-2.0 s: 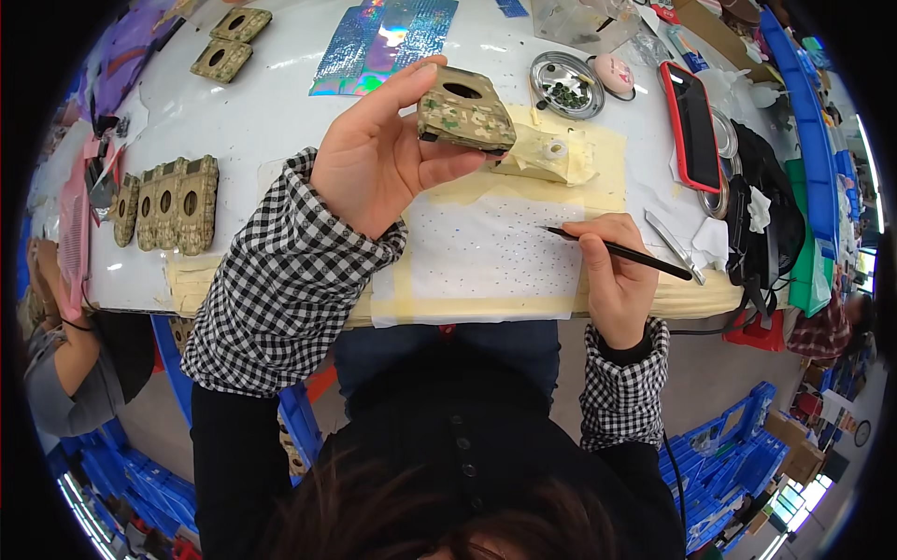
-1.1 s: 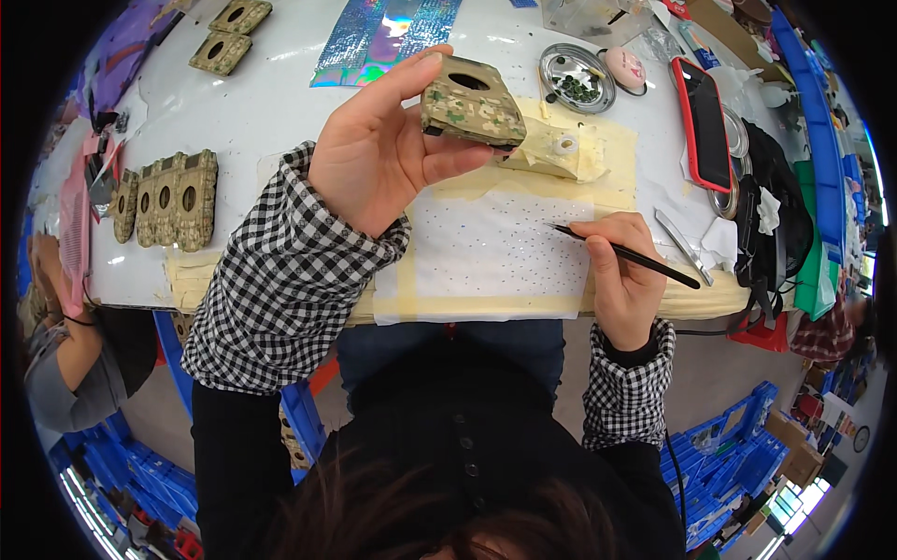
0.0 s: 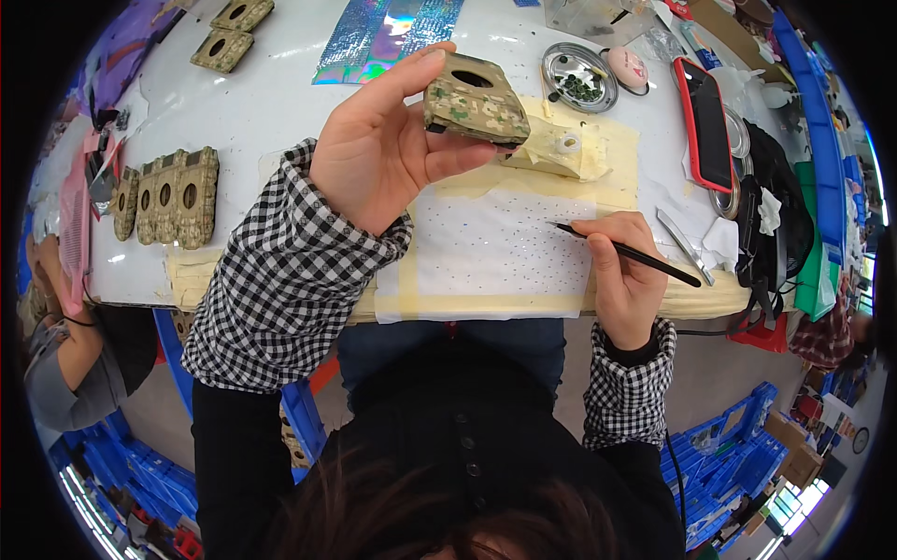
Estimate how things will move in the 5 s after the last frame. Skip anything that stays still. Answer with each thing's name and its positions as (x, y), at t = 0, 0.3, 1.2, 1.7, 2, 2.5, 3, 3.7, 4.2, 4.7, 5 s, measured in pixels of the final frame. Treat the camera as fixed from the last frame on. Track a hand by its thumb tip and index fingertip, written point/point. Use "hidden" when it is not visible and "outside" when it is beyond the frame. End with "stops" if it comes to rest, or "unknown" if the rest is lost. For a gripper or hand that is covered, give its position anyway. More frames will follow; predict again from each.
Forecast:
camouflage model tank hull: (475, 99) (475, 100) (477, 101) (488, 110) (493, 111) hidden hidden (490, 113) stops
black tweezers: (625, 251) (633, 252) (658, 255) (650, 147) (637, 142) hidden hidden (625, 138) stops
left hand: (412, 57)/(466, 49) (412, 57)/(467, 52) (412, 58)/(467, 51) (433, 59)/(476, 60) (432, 56)/(477, 59) unknown

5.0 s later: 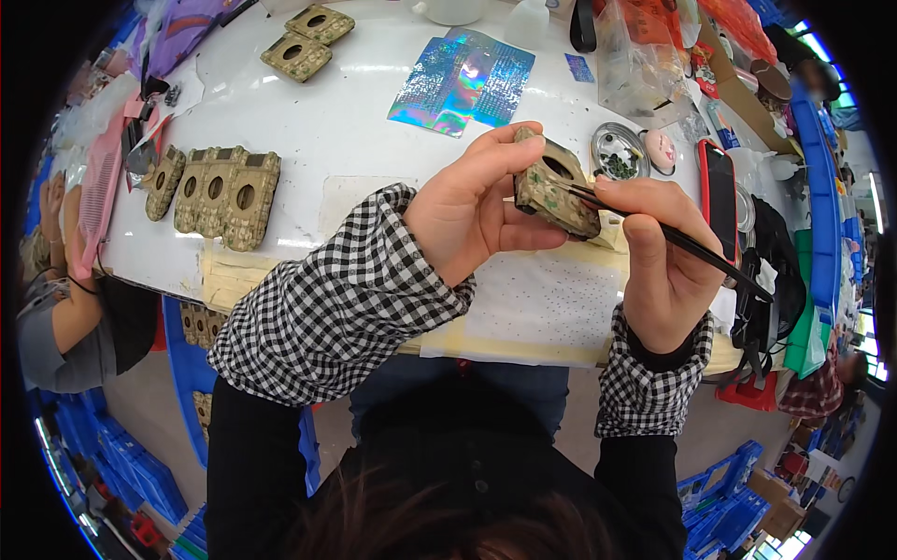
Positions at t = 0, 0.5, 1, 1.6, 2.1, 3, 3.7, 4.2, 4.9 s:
camouflage model tank hull: (556, 187) (557, 187) (557, 187) (557, 188) (554, 183) (549, 180) (551, 183) (553, 185) (540, 165)
black tweezers: (669, 234) (669, 233) (670, 232) (674, 231) (713, 267) (708, 273) (676, 241) (703, 252) (683, 287)
thin wooden toothpick: hidden hidden hidden hidden hidden (656, 215) (615, 189) (652, 196) hidden
right hand: (614, 214)/(609, 191) (611, 215)/(608, 191) (614, 214)/(611, 190) (624, 215)/(613, 186) (683, 233)/(685, 220) (661, 221)/(679, 202) (638, 193)/(636, 183) (672, 198)/(667, 192) (658, 247)/(679, 213)

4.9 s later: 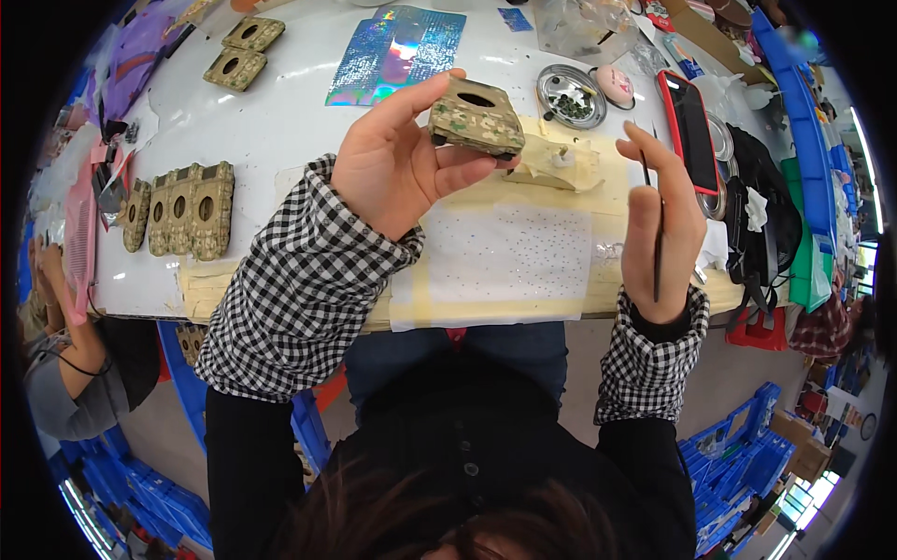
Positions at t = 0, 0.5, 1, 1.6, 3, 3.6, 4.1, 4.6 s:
black tweezers: (657, 217) (633, 271) (637, 262) (635, 261) (678, 178) (636, 135) stops
right hand: (620, 177)/(638, 139) (597, 268)/(599, 246) (605, 256)/(605, 253) (602, 253)/(603, 253) (631, 165)/(631, 156) (557, 131)/(564, 122) (553, 133)/(559, 123) (549, 134)/(556, 123)

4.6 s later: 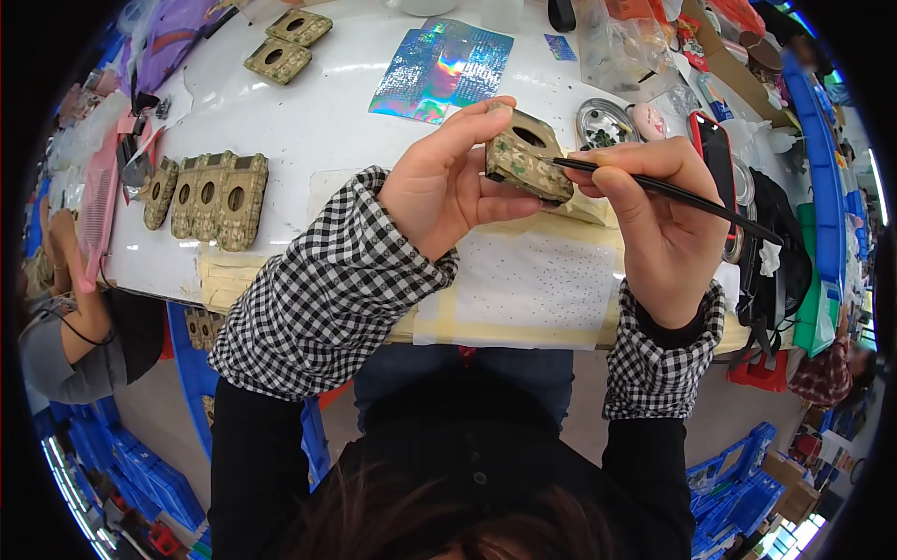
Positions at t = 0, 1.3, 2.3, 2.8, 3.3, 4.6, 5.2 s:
black tweezers: (666, 186) (664, 187) (665, 187) (664, 187) hidden (677, 233) (666, 213)
thin wooden toothpick: hidden hidden hidden hidden hidden (624, 183) (597, 170)

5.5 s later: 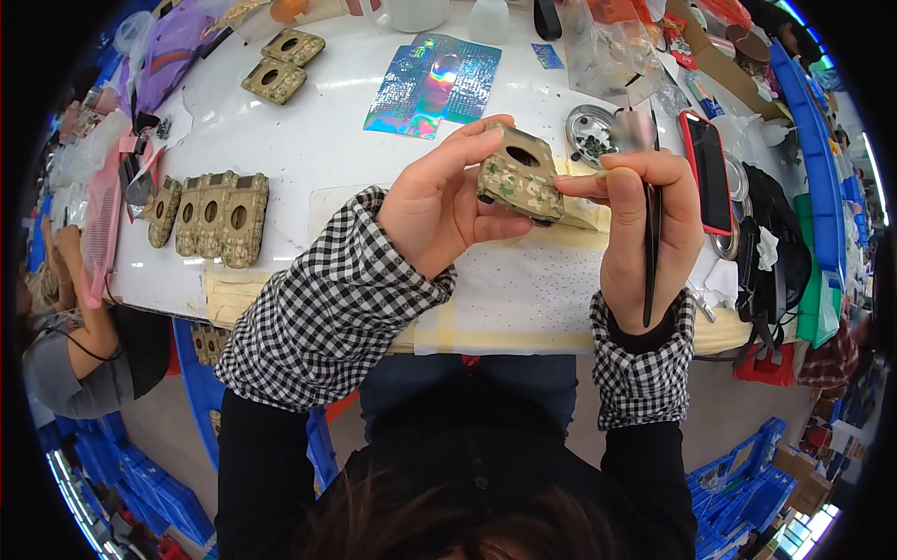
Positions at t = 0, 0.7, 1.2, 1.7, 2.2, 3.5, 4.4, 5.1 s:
camouflage model tank hull: (521, 172) (513, 167) (507, 157) (501, 155) (502, 155) (514, 167) stops
black tweezers: (653, 221) (652, 231) (679, 275) (660, 300) hidden (666, 193) (660, 197) (657, 198)
left hand: (478, 128)/(518, 127) (472, 125)/(510, 119) (461, 116)/(506, 115) (455, 117)/(506, 114) (456, 118)/(507, 115) (470, 121)/(507, 121) stops

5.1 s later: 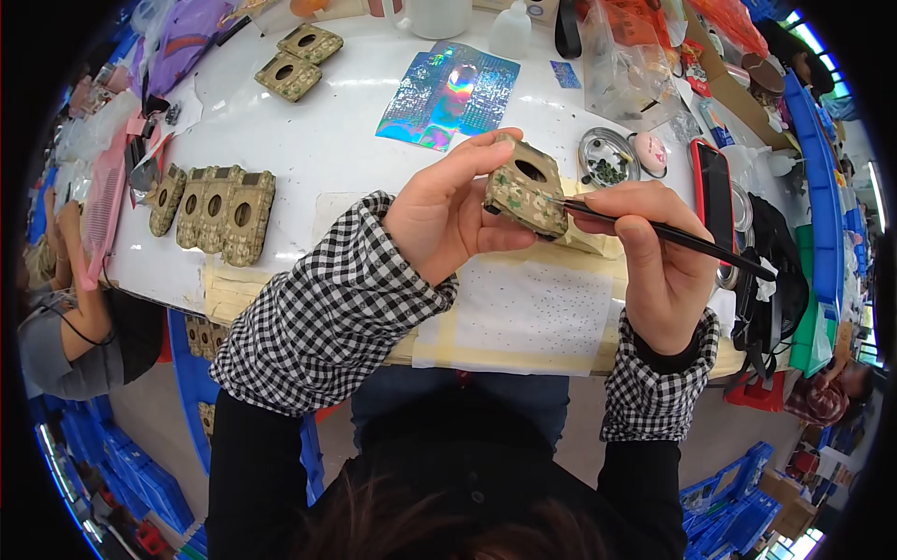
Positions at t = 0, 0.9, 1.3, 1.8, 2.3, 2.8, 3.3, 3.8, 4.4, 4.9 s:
camouflage model tank hull: (527, 188) (528, 188) (529, 186) (527, 184) (523, 181) (523, 181) (520, 180) (527, 188) (539, 204) (540, 204)
black tweezers: (667, 232) (667, 234) (663, 247) (616, 285) (603, 280) (596, 276) (591, 273) (663, 238) (668, 217) (668, 218)
left hand: (490, 139)/(524, 141) (490, 138)/(524, 141) (492, 140)/(522, 139) (518, 169)/(536, 164) (533, 176)/(538, 183) (532, 176)/(537, 182) (525, 176)/(529, 182) (537, 195)/(542, 193) (546, 222)/(549, 219) (547, 222)/(550, 219)
right hand: (610, 217)/(595, 199) (611, 219)/(597, 200) (604, 230)/(602, 200) (572, 252)/(582, 217) (578, 247)/(568, 212) (576, 246)/(565, 215) (572, 248)/(560, 219) (638, 241)/(623, 202) (663, 199)/(615, 199) (663, 199)/(615, 199)

